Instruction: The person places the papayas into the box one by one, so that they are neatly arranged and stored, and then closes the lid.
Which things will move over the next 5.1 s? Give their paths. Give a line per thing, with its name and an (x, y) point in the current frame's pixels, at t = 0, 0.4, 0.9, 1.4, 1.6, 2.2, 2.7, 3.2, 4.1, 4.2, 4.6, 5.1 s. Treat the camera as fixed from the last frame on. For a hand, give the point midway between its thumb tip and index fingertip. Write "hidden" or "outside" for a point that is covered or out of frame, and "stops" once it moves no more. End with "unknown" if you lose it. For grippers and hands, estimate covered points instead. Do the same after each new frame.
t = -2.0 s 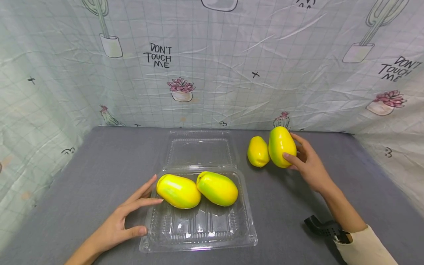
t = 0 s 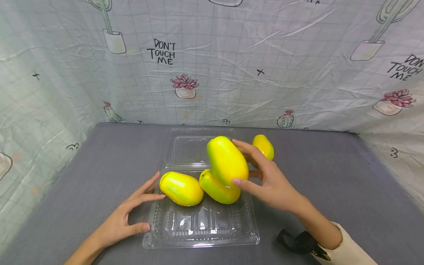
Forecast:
yellow-green papaya: (227, 162) (209, 176) (191, 192) (183, 205) (181, 208) (179, 218) stops
right hand: (232, 163) (213, 177) (196, 196) (186, 211) (185, 214) (181, 222) stops

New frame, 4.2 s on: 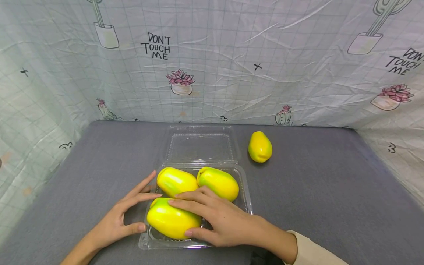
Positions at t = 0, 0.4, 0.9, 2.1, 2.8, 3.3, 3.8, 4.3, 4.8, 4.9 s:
right hand: (177, 221) (176, 221) (176, 221) (176, 221) (181, 213) (203, 176) (224, 151) (240, 136) (255, 128) (257, 127)

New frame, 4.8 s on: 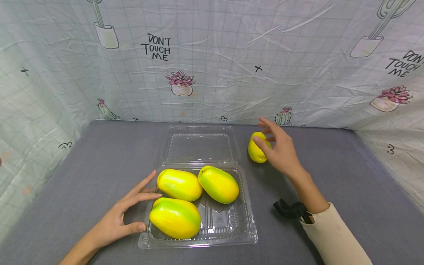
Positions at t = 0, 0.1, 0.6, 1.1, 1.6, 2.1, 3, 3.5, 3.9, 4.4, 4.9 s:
yellow-green papaya: (258, 148) (258, 148) (258, 148) (258, 148) (258, 147) (256, 148) (255, 150) (254, 150) (254, 150) (252, 146) (249, 145)
right hand: (255, 129) (257, 129) (261, 131) (261, 134) (258, 136) (257, 139) (255, 141) (253, 143) (253, 142) (252, 138) (250, 137)

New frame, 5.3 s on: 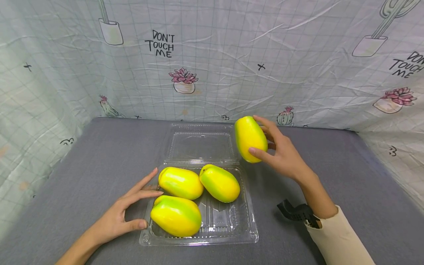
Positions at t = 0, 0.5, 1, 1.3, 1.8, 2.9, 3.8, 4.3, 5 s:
yellow-green papaya: (251, 139) (248, 142) (244, 146) (241, 148) (234, 156) (221, 199) (218, 213) (218, 214) (219, 216)
right hand: (251, 135) (248, 138) (244, 141) (243, 143) (236, 151) (221, 193) (215, 210) (215, 214) (216, 214)

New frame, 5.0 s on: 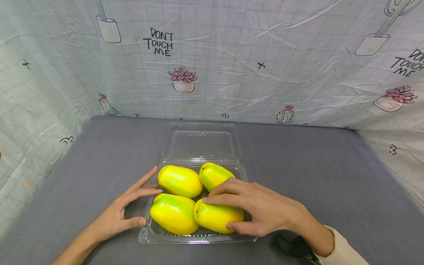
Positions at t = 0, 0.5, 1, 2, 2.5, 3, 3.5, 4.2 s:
left hand: (153, 208) (153, 208) (153, 208) (138, 181) (136, 145) (149, 137) (153, 137) (154, 132)
right hand: (215, 214) (218, 211) (217, 211) (235, 173) (246, 144) (244, 142) unknown

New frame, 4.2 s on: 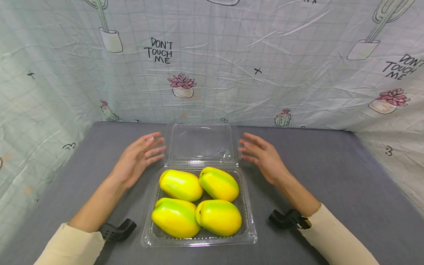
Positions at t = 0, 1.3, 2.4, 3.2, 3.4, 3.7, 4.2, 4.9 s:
clear plastic clamshell box: (200, 183) (202, 169) (201, 171) (198, 172) (198, 175) (198, 177) (198, 184) (197, 188)
left hand: (155, 136) (151, 130) (149, 136) (145, 141) (145, 146) (141, 156) (138, 174) (135, 191)
right hand: (244, 139) (253, 133) (250, 142) (250, 148) (250, 151) (251, 157) (253, 169) (256, 179)

